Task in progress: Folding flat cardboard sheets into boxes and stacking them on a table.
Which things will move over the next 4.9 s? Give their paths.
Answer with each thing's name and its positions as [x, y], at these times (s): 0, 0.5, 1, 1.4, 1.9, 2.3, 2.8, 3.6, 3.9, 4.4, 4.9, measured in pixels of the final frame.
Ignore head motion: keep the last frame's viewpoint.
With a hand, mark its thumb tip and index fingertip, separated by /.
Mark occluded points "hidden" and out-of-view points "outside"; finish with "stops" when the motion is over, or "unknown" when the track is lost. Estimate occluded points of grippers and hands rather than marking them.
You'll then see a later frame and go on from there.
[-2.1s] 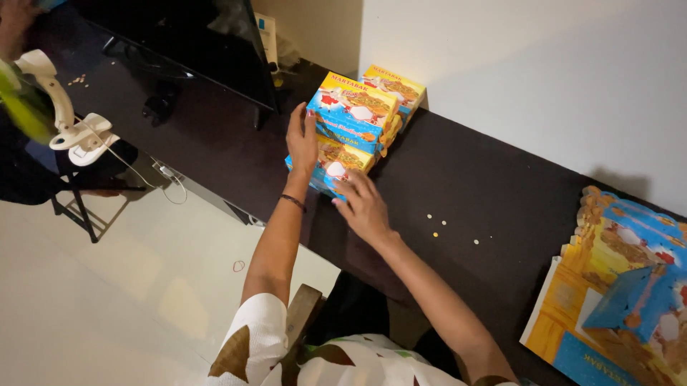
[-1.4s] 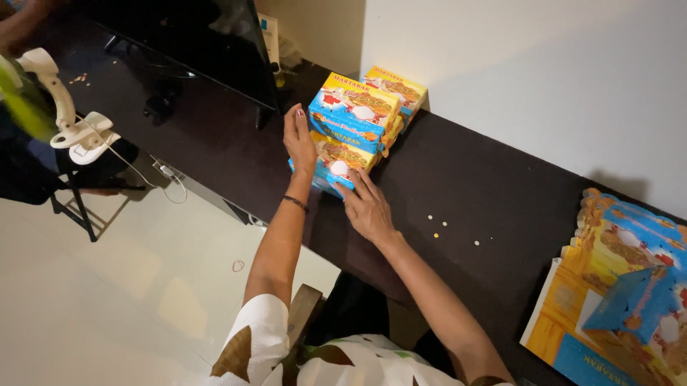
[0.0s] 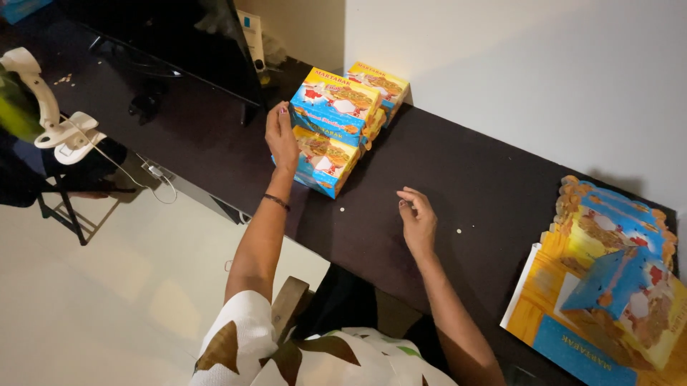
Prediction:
folded blue and yellow martabak box: [627, 300] [627, 300] [627, 300] [627, 300] [627, 300] [627, 300] [647, 300] [665, 314] stops
left hand: [283, 111]/[287, 104] [287, 134]/[290, 124] [318, 167]/[317, 157] [346, 179]/[348, 172] [390, 204]/[393, 198] [413, 224]/[418, 216] [530, 274]/[530, 262] [548, 268]/[542, 251] [551, 264]/[538, 265] [552, 267]/[543, 261] [551, 268]/[543, 260]
right hand: [401, 204]/[398, 194] [419, 219]/[414, 209] [420, 230]/[416, 221] [418, 233]/[414, 223] [432, 236]/[429, 226] [505, 256]/[505, 242] [611, 304]/[656, 300] [619, 326]/[652, 309] [627, 330]/[659, 315] stops

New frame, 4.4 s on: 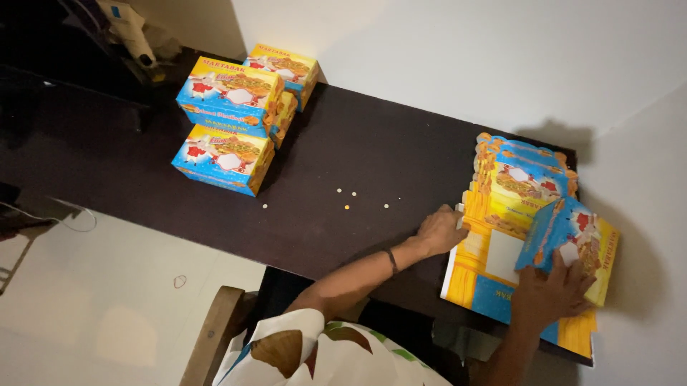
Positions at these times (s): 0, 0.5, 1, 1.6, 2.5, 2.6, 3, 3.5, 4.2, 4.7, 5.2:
left hand: [469, 227]/[463, 222] [469, 228]/[463, 221] [482, 227]/[473, 213] [482, 233]/[476, 217] [493, 233]/[489, 204] [494, 234]/[491, 206] [501, 217]/[506, 197] [500, 213]/[483, 182] [482, 208]/[479, 210] [483, 208]/[480, 211] [493, 205]/[483, 209]

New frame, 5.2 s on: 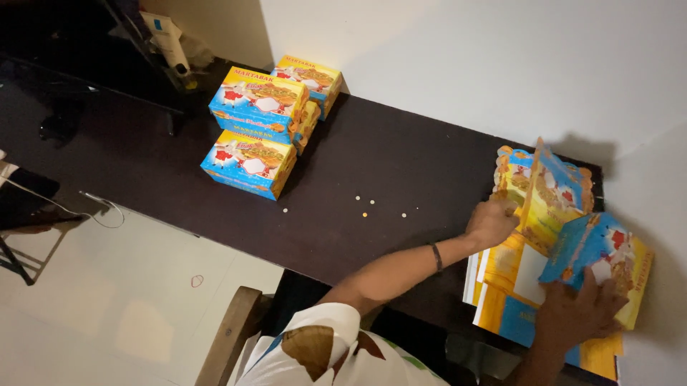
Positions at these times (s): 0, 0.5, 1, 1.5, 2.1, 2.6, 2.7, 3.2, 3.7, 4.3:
flat printed cardboard box sheet: [545, 244] [496, 223] [394, 217] [390, 219] [387, 217] [407, 215] [437, 213] [381, 209] [379, 200] [388, 206]
left hand: [513, 219]/[503, 222] [456, 191]/[464, 183] [348, 186]/[350, 177] [335, 220]/[333, 206] [316, 221]/[322, 219] [310, 219]/[318, 216] [329, 229]/[337, 225] [345, 232]/[345, 217] [332, 216]/[332, 198] [366, 212]/[348, 186]
right hand: [556, 285]/[588, 272] [559, 286]/[585, 270] [517, 268]/[540, 256] [404, 275]/[425, 246] [331, 319]/[346, 263] [405, 278]/[399, 287] [438, 288]/[434, 282] [418, 272]/[413, 274] [454, 260]/[450, 248] [427, 258]/[427, 238]

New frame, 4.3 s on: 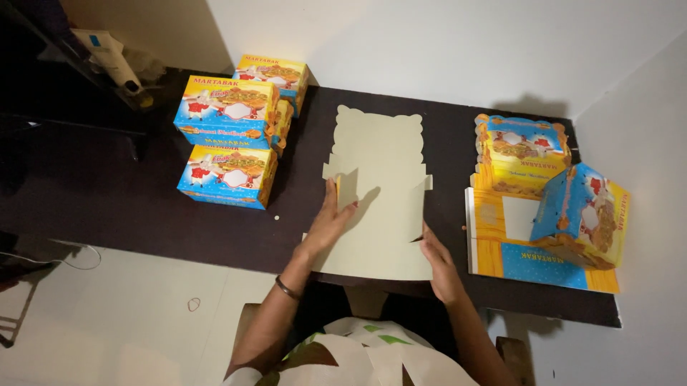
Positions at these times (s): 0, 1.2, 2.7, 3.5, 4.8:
left hand: [356, 203]/[332, 180] [337, 213]/[318, 192] [377, 242]/[360, 203] [359, 211]/[361, 204] [369, 187]/[359, 186]
right hand: [423, 238]/[419, 217] [430, 243]/[434, 218] [394, 248]/[407, 211] [397, 221]/[403, 216] [394, 198]/[401, 197]

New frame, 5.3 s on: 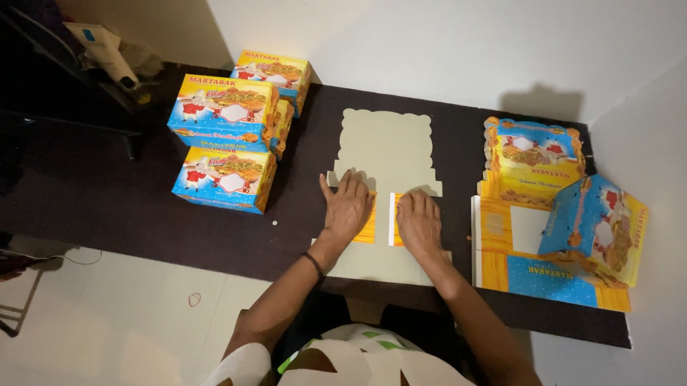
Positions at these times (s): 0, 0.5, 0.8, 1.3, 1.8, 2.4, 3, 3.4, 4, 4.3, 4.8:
left hand: [373, 195]/[364, 192] [372, 197]/[363, 191] [372, 196]/[362, 186] [389, 225]/[374, 193] [364, 220]/[362, 190] [332, 212]/[336, 193] [335, 220]/[338, 199] [375, 217]/[362, 193] stops
right hand: [401, 206]/[405, 204] [400, 207]/[404, 204] [401, 206]/[405, 205] [402, 206]/[408, 202] [403, 206]/[407, 204] [403, 207]/[407, 206] [403, 206]/[406, 204] [400, 206]/[406, 205] [414, 214]/[413, 182] [452, 224]/[446, 201] [417, 252]/[418, 234]

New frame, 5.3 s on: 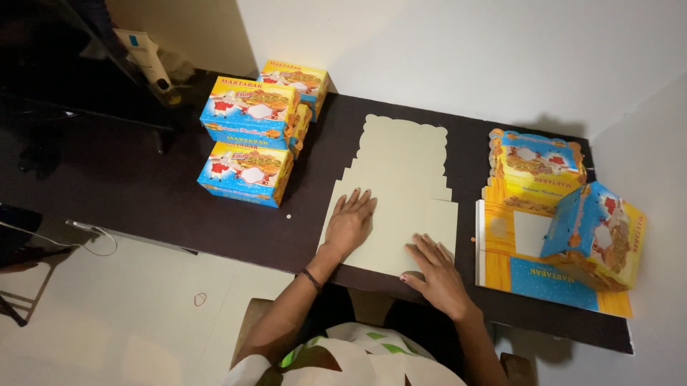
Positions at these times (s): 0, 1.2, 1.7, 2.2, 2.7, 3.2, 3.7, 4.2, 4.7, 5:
left hand: [369, 216]/[376, 200] [363, 272]/[371, 235] [364, 275]/[371, 235] [363, 275]/[371, 238] [333, 263]/[354, 238] [335, 250]/[351, 239] [338, 244]/[347, 232] [344, 227]/[343, 228] [345, 220]/[341, 221] [345, 218]/[340, 222]
right hand: [402, 278]/[406, 246] [406, 276]/[404, 250] [404, 276]/[402, 255] [406, 275]/[401, 257] [409, 270]/[404, 253] [411, 284]/[408, 256] [431, 261]/[418, 245] [433, 251]/[425, 236] [436, 244]/[427, 223] [433, 240]/[427, 219]

